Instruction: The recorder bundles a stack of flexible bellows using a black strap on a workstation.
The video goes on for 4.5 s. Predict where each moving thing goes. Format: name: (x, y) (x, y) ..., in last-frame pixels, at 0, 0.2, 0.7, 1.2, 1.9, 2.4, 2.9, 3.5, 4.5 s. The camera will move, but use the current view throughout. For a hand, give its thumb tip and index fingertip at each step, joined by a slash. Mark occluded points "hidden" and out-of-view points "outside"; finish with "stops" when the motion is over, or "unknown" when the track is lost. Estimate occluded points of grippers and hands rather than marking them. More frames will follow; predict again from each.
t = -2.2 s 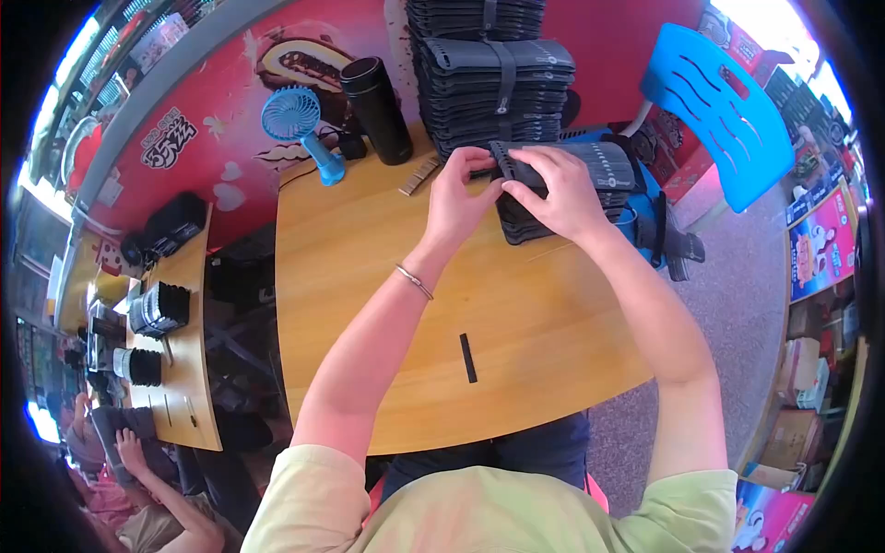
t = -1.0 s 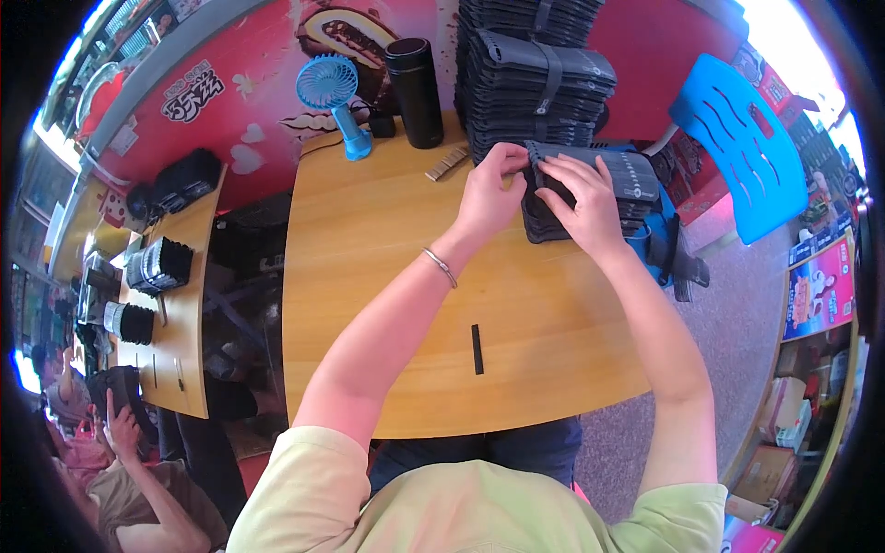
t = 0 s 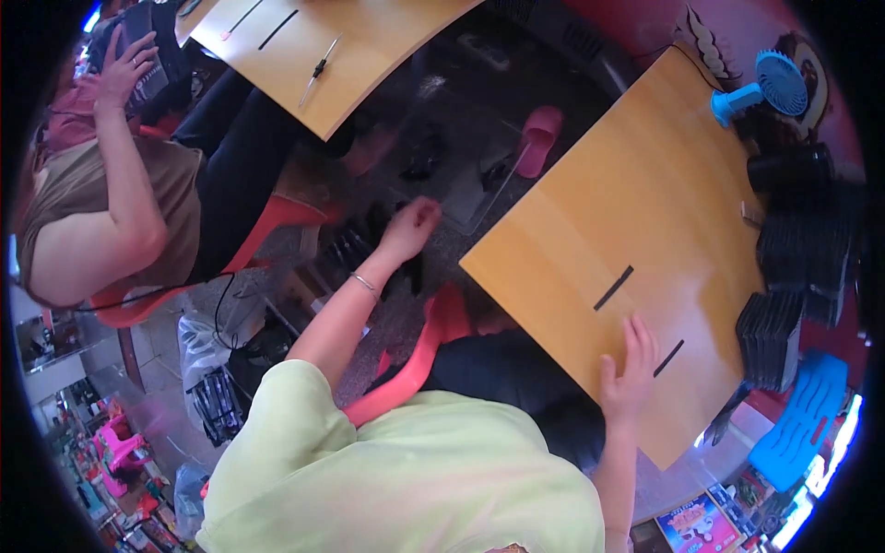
black strap with white logo: hidden hidden hidden hidden (480, 176) (445, 185) (420, 184) (409, 295) (658, 376)
left hand: (441, 210)/(441, 205) (472, 228)/(469, 212) (481, 258)/(478, 241) (493, 197)/(498, 189) (488, 175)/(486, 174) (446, 170)/(436, 178) (402, 153)/(380, 165) (360, 226)/(309, 234) (445, 227)/(433, 264)
right hand: (612, 350)/(628, 322) (613, 354)/(627, 327) (623, 369)/(629, 343) (620, 375)/(626, 354) (620, 378)/(626, 359) (619, 375)/(623, 354) (611, 353)/(627, 327) (434, 321)/(437, 299) (725, 312)/(716, 317)

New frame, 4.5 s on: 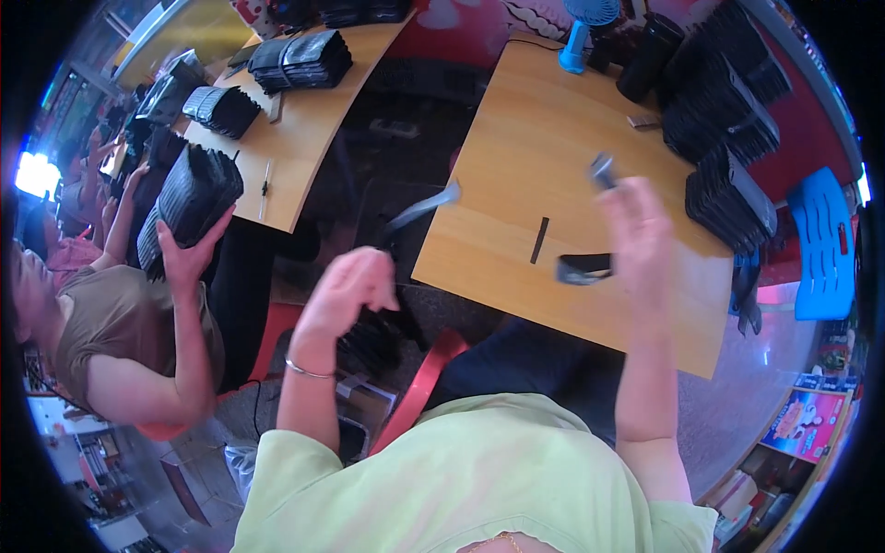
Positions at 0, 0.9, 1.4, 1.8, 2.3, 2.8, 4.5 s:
black strap with white logo: (588, 267) (647, 305) (633, 326) (641, 311) (634, 315) (643, 323) (617, 269)
left hand: (380, 246)/(386, 276) (607, 316)/(614, 299) (617, 333)/(619, 331) (589, 287)/(592, 280) (597, 346)/(593, 336) (579, 354)/(589, 349) (598, 318)/(617, 296)
right hand: (608, 188)/(608, 198) (713, 244)/(689, 236) (683, 253)/(677, 247) (701, 256)/(703, 255) (703, 259)/(702, 246) (736, 273)/(731, 251) (612, 312)/(624, 295)

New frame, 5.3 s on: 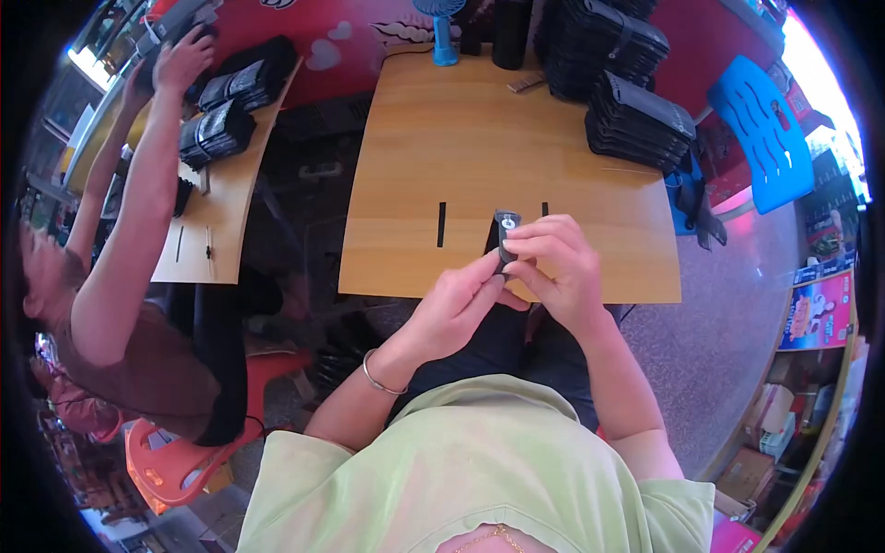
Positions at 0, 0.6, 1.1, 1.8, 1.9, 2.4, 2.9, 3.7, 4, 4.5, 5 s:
black strap with white logo: (506, 228) (523, 253) (521, 263) (539, 269) (536, 269) (529, 271) (495, 290) (473, 263) (538, 271) (521, 264) (493, 290)
left hand: (502, 271)/(523, 258) (518, 287)/(543, 257) (527, 288)/(525, 289) (516, 307)/(543, 285) (516, 308)/(542, 291) (508, 315)/(516, 311) (505, 308)/(497, 296) (492, 322)/(479, 315) (474, 289)/(483, 280) (500, 309)/(516, 282) (445, 241)/(526, 269)
right hand: (516, 257)/(518, 243) (547, 222)/(540, 236) (527, 263)/(525, 247) (583, 214)/(567, 223) (583, 217)/(567, 226) (590, 255)/(571, 262) (608, 246)/(523, 245) (495, 258)/(495, 253) (596, 192)/(583, 204) (577, 171)/(562, 168) (496, 294)/(506, 256)

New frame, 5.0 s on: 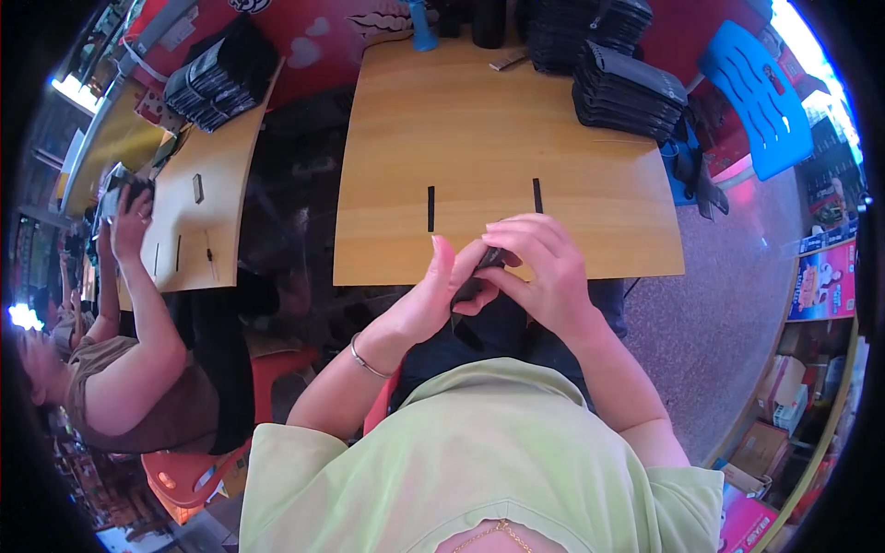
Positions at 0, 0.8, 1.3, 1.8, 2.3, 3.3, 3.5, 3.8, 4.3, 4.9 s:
black strap with white logo: (481, 271) (474, 267) (494, 249) (500, 271) (496, 268) (491, 285) (488, 288) (483, 284) (491, 281) (488, 270)
left hand: (425, 224)/(516, 248) (431, 216)/(514, 245) (501, 268)/(515, 247) (500, 283)/(505, 283) (490, 290)/(496, 283) (487, 293)/(489, 284) (483, 305)/(485, 296) (484, 321)/(493, 309) (490, 329)/(503, 317) (488, 315)/(497, 307)
right hand: (486, 275)/(493, 235) (503, 234)/(494, 223) (525, 248)/(520, 246) (541, 262)/(524, 264) (511, 279)/(518, 257) (508, 290)/(507, 258) (509, 297)/(504, 268) (512, 312)/(504, 286) (518, 324)/(513, 301) (518, 315)/(510, 289)

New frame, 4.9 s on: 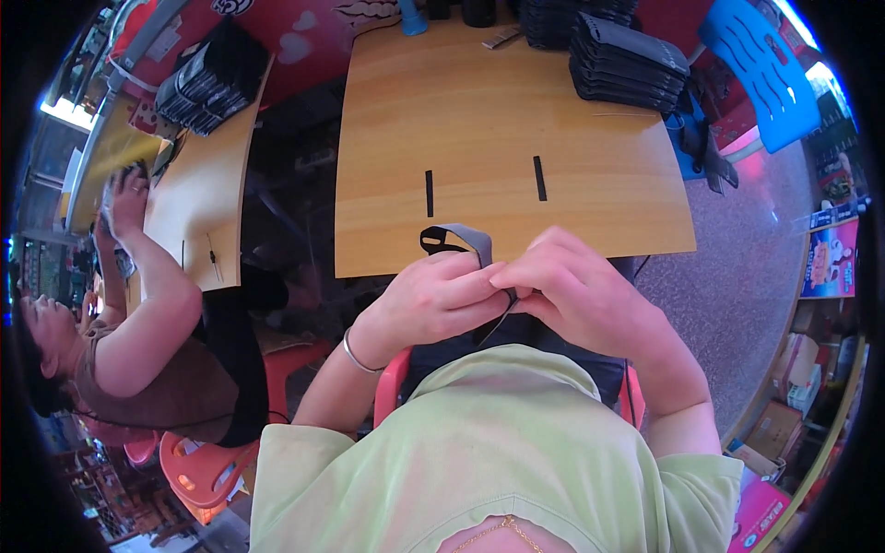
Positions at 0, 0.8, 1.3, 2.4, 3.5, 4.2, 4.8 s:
black strap with white logo: (485, 257) (493, 244) (500, 248) (495, 291) (506, 300) (516, 306) (515, 287)
left hand: (489, 303)/(497, 295) (488, 251)/(496, 242) (497, 250)/(501, 241) (492, 284)/(499, 280) (495, 284)/(502, 279) (510, 286)/(514, 282) (506, 284)/(506, 272)
right hand: (518, 304)/(507, 277) (513, 285)/(522, 269) (499, 274)/(513, 243) (508, 263)/(497, 248) (514, 248)/(521, 244) (514, 210)/(506, 210) (523, 196)/(522, 200)

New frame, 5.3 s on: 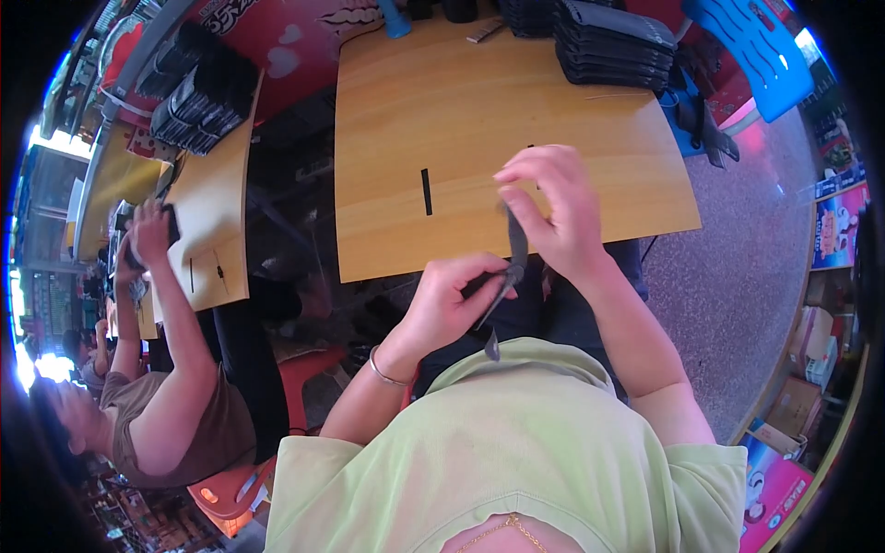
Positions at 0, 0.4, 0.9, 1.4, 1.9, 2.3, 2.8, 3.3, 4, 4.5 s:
black strap with white logo: (510, 275) (494, 253) (493, 247) (491, 260) (496, 258) (492, 262) (490, 258) (495, 258) (493, 270) (503, 252)
left hand: (501, 276)/(510, 272) (490, 255)/(492, 244) (484, 250)/(490, 239) (485, 251)/(498, 225) (492, 241)/(489, 232) (484, 242)/(481, 236) (482, 235)/(482, 225) (489, 241)/(495, 222) (486, 247)/(492, 231) (493, 248)/(502, 232)
right hand: (509, 189)/(513, 183) (506, 253)/(518, 233) (504, 251)/(512, 222) (505, 250)/(513, 230) (509, 248)/(516, 226) (506, 250)/(512, 234) (501, 246)/(508, 226) (507, 238)/(509, 223) (513, 223)/(491, 212) (530, 187)/(528, 176)

